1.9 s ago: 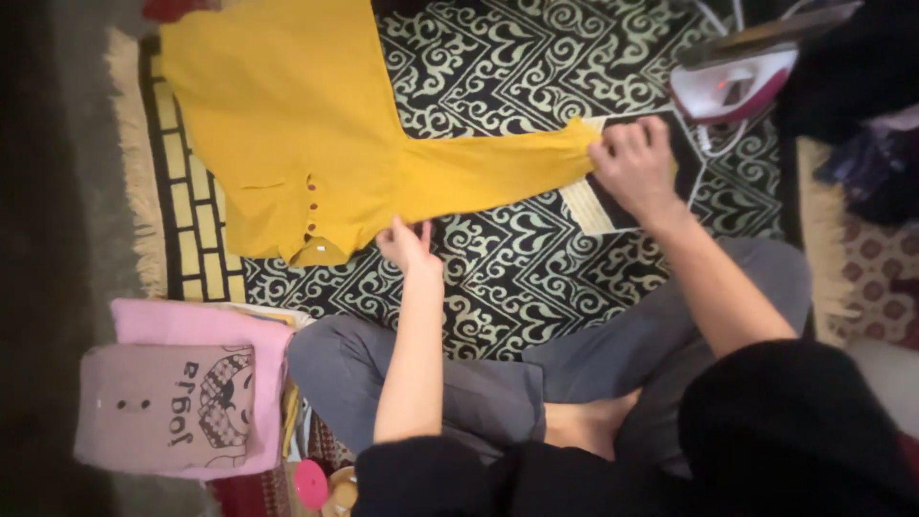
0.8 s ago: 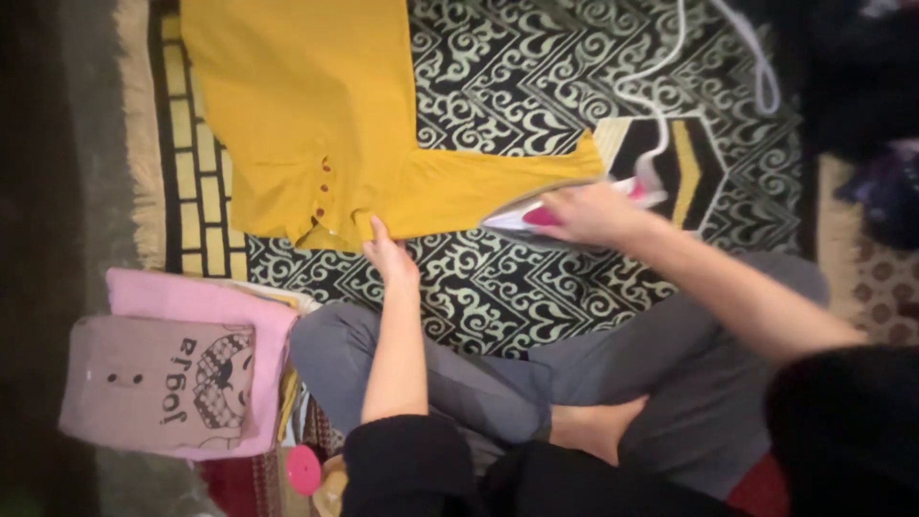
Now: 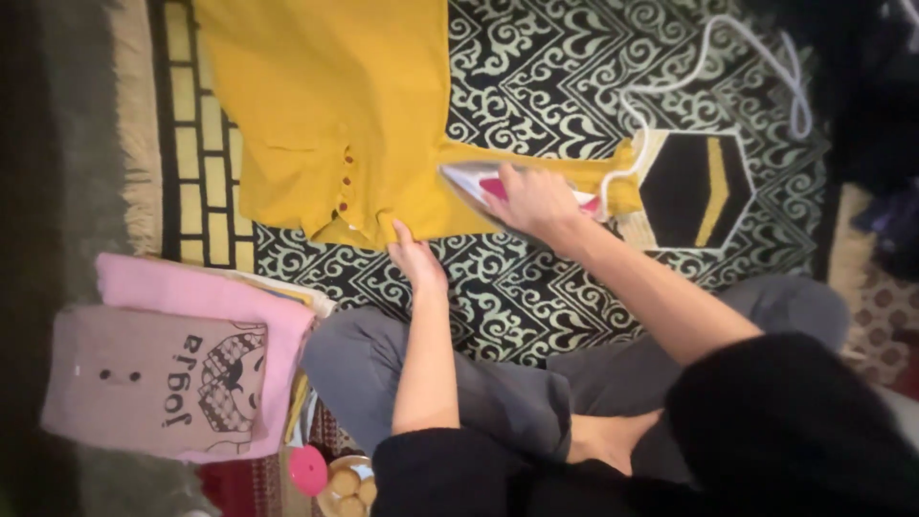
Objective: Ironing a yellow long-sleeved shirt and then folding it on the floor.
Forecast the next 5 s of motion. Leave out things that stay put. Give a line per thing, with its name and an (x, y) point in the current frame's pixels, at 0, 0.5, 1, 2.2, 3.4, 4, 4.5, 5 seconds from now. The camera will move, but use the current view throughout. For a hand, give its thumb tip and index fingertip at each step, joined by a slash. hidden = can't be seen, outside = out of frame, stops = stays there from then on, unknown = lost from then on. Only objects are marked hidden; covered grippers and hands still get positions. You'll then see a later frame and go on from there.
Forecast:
yellow long-sleeved shirt: (342, 98) (341, 92) (336, 95) (524, 305) (520, 276) (534, 279) (516, 281) (564, 325)
white and magenta iron: (523, 192) (524, 212) (574, 202) (872, 190) outside (886, 153) (857, 153) (857, 153)
left hand: (396, 221)/(392, 207) (395, 224)/(404, 221) (411, 234)/(402, 231) (529, 436)/(540, 405) (519, 414)/(529, 386) (516, 409)/(525, 380) (499, 422)/(520, 386) (425, 402)/(459, 366)
right hand: (484, 188)/(511, 172) (485, 212)/(505, 187) (522, 195)/(555, 183) (821, 187)/(851, 188) outside (842, 153)/(875, 141) (604, 228)/(634, 198) (737, 244)/(707, 239)

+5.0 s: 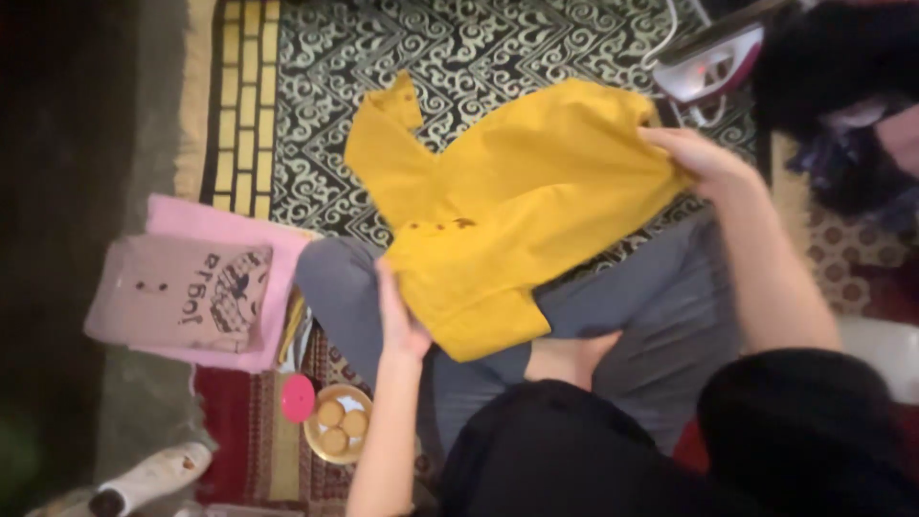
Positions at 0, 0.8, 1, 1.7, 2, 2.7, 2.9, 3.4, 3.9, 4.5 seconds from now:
yellow long-sleeved shirt: (510, 208) (500, 228) (518, 194) (522, 164) (525, 167) (531, 200) (530, 196) (526, 194) (524, 175) (524, 180)
left hand: (392, 264)/(423, 248) (231, 321)/(168, 292) (227, 185)/(215, 164) (408, 187)/(398, 205) (428, 220)/(409, 221) (418, 140)/(404, 148) (409, 125)/(402, 132) (408, 115)/(402, 121) (422, 110)/(404, 90) (433, 149)/(431, 139)
right hand: (641, 133)/(624, 143) outside (903, 76)/(892, 71) (637, 196)/(669, 200) (650, 203)/(670, 205) (648, 141)/(647, 147) (649, 142)/(649, 143) (653, 131)/(658, 146) (638, 129)/(666, 107) (572, 167)/(579, 152)

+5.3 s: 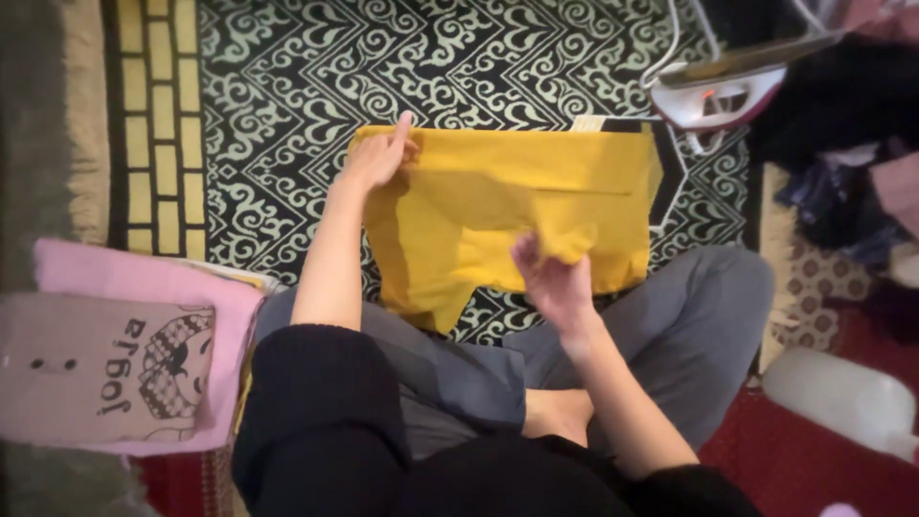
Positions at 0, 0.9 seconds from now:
left hand: (407, 120)/(413, 148) (424, 161)/(401, 154)
right hand: (562, 239)/(534, 234) (602, 163)/(621, 158)

